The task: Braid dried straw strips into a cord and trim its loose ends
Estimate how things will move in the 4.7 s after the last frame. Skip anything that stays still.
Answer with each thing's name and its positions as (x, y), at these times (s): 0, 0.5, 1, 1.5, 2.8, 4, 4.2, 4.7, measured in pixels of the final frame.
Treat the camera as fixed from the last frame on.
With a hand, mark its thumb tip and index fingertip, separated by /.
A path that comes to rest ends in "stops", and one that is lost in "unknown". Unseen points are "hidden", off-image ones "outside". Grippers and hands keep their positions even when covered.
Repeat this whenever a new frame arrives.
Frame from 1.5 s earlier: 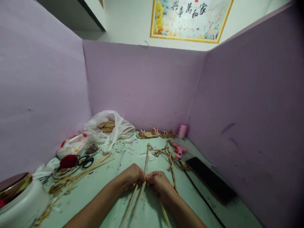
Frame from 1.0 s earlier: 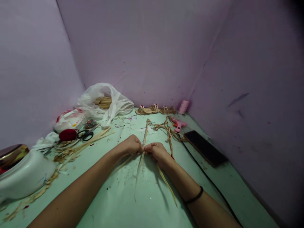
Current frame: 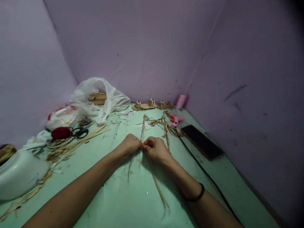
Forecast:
dried straw strip: hidden hidden hidden (94, 134) (120, 159) (117, 170) (131, 174) (152, 183)
left hand: (143, 149)/(139, 147) (142, 147)/(141, 148) (140, 147)/(140, 148) (109, 127)/(109, 129) (134, 149)/(137, 150) (138, 146)/(138, 149) (140, 148)/(138, 148) (149, 147)/(142, 150)
right hand: (144, 148)/(144, 147) (144, 154)/(142, 156) (142, 146)/(147, 149) (143, 147)/(145, 151) (143, 146)/(144, 149) stops

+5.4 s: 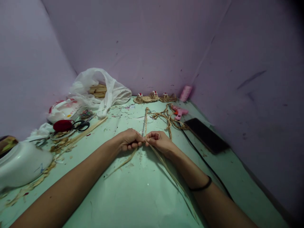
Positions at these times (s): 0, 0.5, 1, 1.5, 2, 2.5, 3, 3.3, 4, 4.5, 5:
left hand: (147, 141)/(146, 145) (145, 143)/(142, 141) (145, 141)/(143, 143) (146, 143)/(144, 145) (148, 145)/(147, 147) (146, 144)/(145, 146) (143, 148)/(142, 151) (147, 147)/(148, 150) (143, 144)/(141, 145) (144, 146)/(142, 147) (143, 144)/(141, 145)
right hand: (145, 141)/(145, 141) (150, 142)/(150, 145) (148, 140)/(147, 143) (144, 142)/(147, 144) (143, 144)/(147, 146) (146, 141)/(147, 145) (145, 143)/(146, 146) (146, 142)/(147, 144) (149, 144)/(145, 145) (148, 151)/(144, 155) (145, 139)/(146, 144)

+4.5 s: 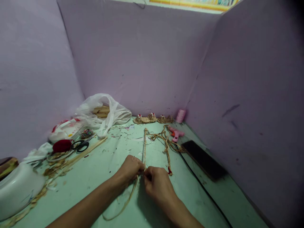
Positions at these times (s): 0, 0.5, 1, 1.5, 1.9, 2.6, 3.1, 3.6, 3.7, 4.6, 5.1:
left hand: (143, 171)/(141, 171) (141, 168)/(140, 170) (145, 180)/(145, 182) (144, 169)/(143, 174) (143, 172)/(140, 173) (144, 170)/(141, 172) (139, 175)/(137, 181) (142, 168)/(143, 172) (145, 169)/(144, 174) (144, 173)/(141, 173) (141, 176)/(141, 179)
right hand: (147, 177)/(143, 181) (144, 162)/(144, 168) (143, 166)/(143, 169) (143, 167)/(143, 168) (148, 171)/(146, 174) (145, 164)/(145, 169) (143, 170)/(145, 173) (143, 170)/(144, 172) (142, 171)/(145, 170) (144, 179)/(144, 184) (145, 172)/(147, 176)

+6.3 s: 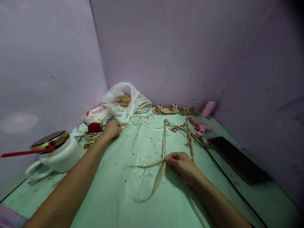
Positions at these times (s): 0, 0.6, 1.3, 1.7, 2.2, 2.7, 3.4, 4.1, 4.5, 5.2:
dried straw strip: (121, 129) (138, 158) (131, 165) (131, 165) (139, 168) (141, 168) (156, 188) (166, 188) (178, 191) (184, 195)
thin dried straw strip: hidden (141, 160) (143, 170) (143, 170) (143, 170) (143, 170) (143, 170) (143, 170) (149, 166) (147, 175)
left hand: (121, 131)/(122, 131) (150, 152)/(150, 152) (146, 145)/(147, 146) (149, 146)/(146, 148) (156, 160)/(156, 162) (161, 161)/(161, 165) (165, 161)/(166, 164) (166, 161)/(167, 157) (152, 153)/(150, 154) (166, 159)/(164, 160)

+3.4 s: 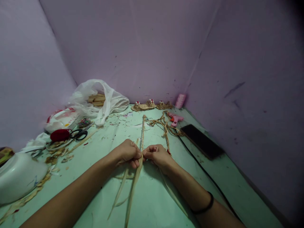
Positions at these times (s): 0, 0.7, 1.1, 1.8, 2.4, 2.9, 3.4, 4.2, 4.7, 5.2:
dried straw strip: (133, 187) (143, 184) (154, 183) (159, 186) hidden hidden hidden hidden hidden hidden
thin dried straw strip: (124, 179) (124, 179) (122, 168) (116, 178) stops
left hand: (141, 158)/(142, 161) (143, 157)/(144, 153) (129, 152)/(127, 154) (142, 155)/(140, 157) (142, 157)/(140, 160) (142, 156)/(141, 160) (142, 157)/(142, 158) (140, 162)/(138, 166) (142, 155)/(142, 158) (143, 159)/(139, 159)
right hand: (143, 155)/(144, 158) (142, 153)/(146, 156) (142, 152)/(145, 156) (142, 155)/(145, 157) (145, 157)/(144, 158) (143, 163)/(142, 167) (145, 153)/(145, 155) (143, 157)/(143, 160) (142, 156)/(144, 159) (148, 157)/(145, 160)

